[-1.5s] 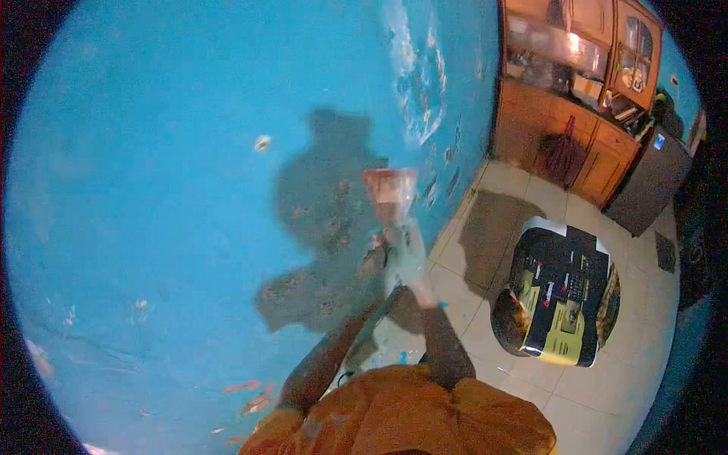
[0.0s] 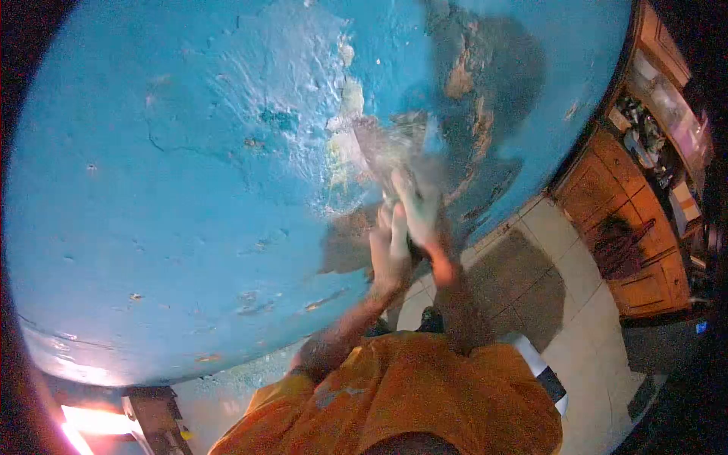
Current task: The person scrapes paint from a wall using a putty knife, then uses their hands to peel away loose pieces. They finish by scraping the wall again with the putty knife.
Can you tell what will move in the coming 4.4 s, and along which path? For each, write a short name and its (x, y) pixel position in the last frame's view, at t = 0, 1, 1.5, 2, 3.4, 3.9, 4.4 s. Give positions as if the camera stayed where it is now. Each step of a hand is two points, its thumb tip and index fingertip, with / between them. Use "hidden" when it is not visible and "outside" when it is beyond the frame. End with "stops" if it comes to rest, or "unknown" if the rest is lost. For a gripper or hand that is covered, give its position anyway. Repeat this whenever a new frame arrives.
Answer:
wide metal putty knife: (400, 171) (380, 127) (401, 150) (403, 193) (399, 167) (409, 185) (394, 122)
left hand: (391, 218)/(402, 228) (399, 189)/(382, 178) (404, 192)/(408, 181) (411, 242)/(399, 227) (409, 226)/(402, 214) (416, 217)/(410, 210) (416, 188)/(398, 169)
right hand: (393, 194)/(400, 175) (375, 152)/(380, 150) (394, 167)/(398, 146) (397, 191)/(396, 192) (393, 189)/(396, 169) (398, 200)/(402, 166) (386, 154)/(389, 113)

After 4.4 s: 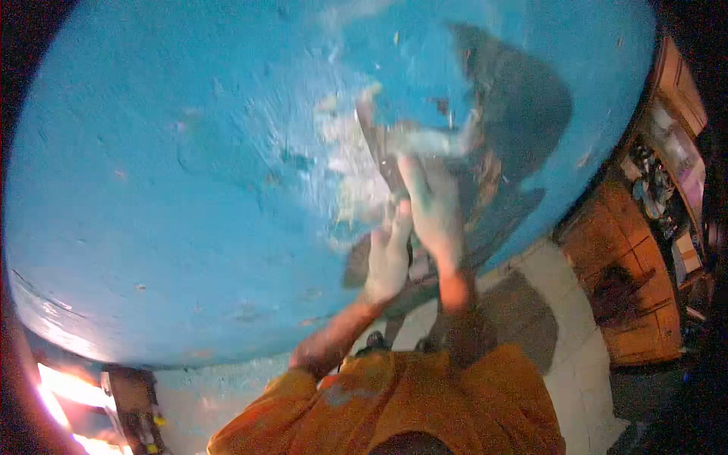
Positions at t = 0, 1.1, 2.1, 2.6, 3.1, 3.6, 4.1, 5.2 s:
wide metal putty knife: (409, 165) (406, 161) (396, 110) (385, 70) (368, 72) (360, 118) (309, 103) (317, 118)
left hand: (421, 230)/(407, 209) (409, 219)/(389, 182) (377, 169)/(392, 155) (372, 143)/(392, 136) (383, 152)/(385, 116) (344, 176)/(373, 154) (327, 184)/(358, 165) (288, 159)/(352, 172)
right hand: (398, 195)/(406, 156) (394, 180)/(407, 140) (378, 131)/(383, 106) (376, 135)/(389, 110) (361, 117)/(367, 65) (339, 129)/(362, 114) (280, 127)/(315, 106) (294, 122)/(345, 86)

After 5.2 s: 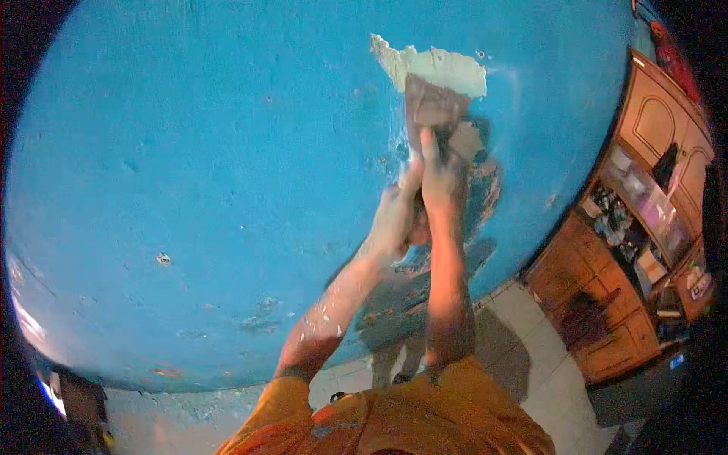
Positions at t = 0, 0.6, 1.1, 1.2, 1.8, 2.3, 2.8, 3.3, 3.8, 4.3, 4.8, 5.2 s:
wide metal putty knife: (431, 127) (462, 144) (428, 213) (425, 215) (407, 214) (402, 181) (383, 230) (392, 165) (397, 199) (420, 147) (416, 176) (424, 164)
left hand: (411, 148)/(437, 169) (455, 167)/(462, 169) (438, 202)/(456, 212) (428, 201)/(443, 213) (407, 194)/(416, 200) (400, 177)/(395, 180) (385, 207)/(384, 215) (393, 155)/(399, 163) (403, 177)/(407, 177) (424, 173)/(418, 144) (413, 163)/(420, 178) (429, 162)/(445, 178)
right hand: (426, 124)/(445, 114) (461, 147)/(469, 143) (438, 257)/(445, 234) (431, 259)/(445, 231) (426, 250)/(431, 233) (409, 237)/(424, 211) (381, 272)/(392, 250) (389, 247)/(407, 226) (403, 247)/(412, 227) (418, 222)/(433, 208) (404, 239)/(414, 225) (431, 213)/(431, 202)

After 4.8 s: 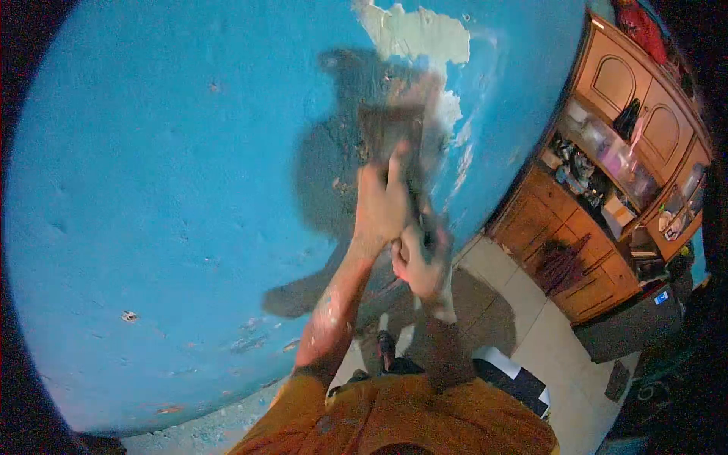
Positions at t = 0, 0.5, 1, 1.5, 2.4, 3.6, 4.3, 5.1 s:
wide metal putty knife: (398, 157) (412, 144) (425, 132) (426, 120) (403, 109) (393, 41) (402, 41) (392, 164)
left hand: (401, 145)/(405, 160) (419, 142)/(437, 158) (436, 136)/(444, 151) (435, 126)/(442, 139) (404, 122)/(447, 111) (405, 51)/(434, 61) (415, 44)/(444, 63) (382, 148)/(423, 155)
right hand: (390, 228)/(399, 211) (430, 202)/(423, 186) (449, 196)/(450, 191) (442, 188)/(442, 180) (424, 203)/(428, 187) (424, 133)/(422, 113) (436, 145)/(432, 120) (415, 226)/(415, 213)

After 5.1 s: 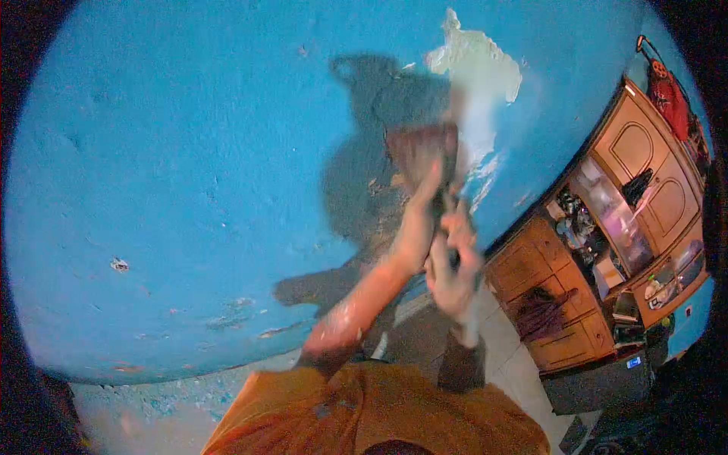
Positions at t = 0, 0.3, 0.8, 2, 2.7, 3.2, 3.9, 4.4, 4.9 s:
wide metal putty knife: (431, 176) (434, 180) (404, 218) (395, 232) (386, 217) (384, 232) (386, 214) (386, 227) (429, 194)
left hand: (430, 159)/(462, 175) (431, 161)/(458, 196) (408, 202)/(435, 215) (395, 208)/(413, 223) (387, 200)/(407, 232) (386, 208)/(397, 221) (377, 190)/(407, 217) (397, 207)/(418, 236) (430, 169)/(451, 195)
right hand: (436, 240)/(439, 228) (438, 242)/(445, 250) (408, 272)/(416, 262) (391, 275)/(402, 269) (382, 276)/(393, 272) (380, 276)/(394, 270) (382, 275)/(395, 270) (384, 293)/(399, 278) (425, 251)/(435, 236)

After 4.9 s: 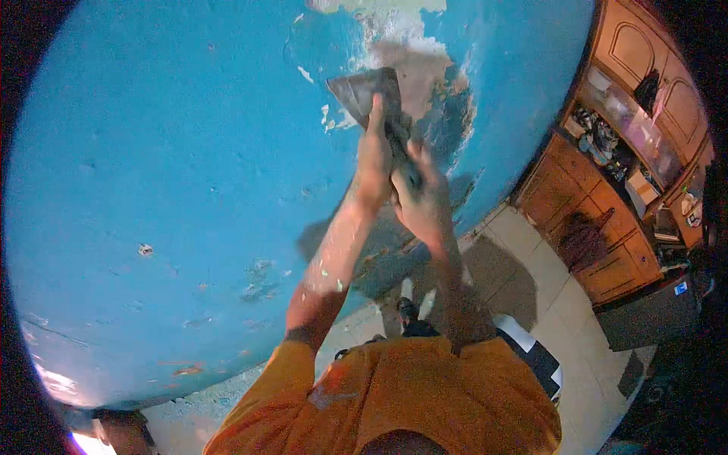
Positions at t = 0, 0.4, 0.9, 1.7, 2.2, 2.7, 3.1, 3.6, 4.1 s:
wide metal putty knife: (381, 117) (432, 22) outside outside outside (386, 62) (381, 110) (403, 148) (454, 96)
left hand: (372, 94)/(405, 112) (423, 64)/(410, 61) unknown
right hand: (398, 172)/(398, 154) (439, 49)/(445, 23) outside outside (411, 59)/(409, 39) (410, 106)/(418, 80) (395, 161)/(405, 128) (429, 134)/(424, 133) (446, 98)/(431, 101)

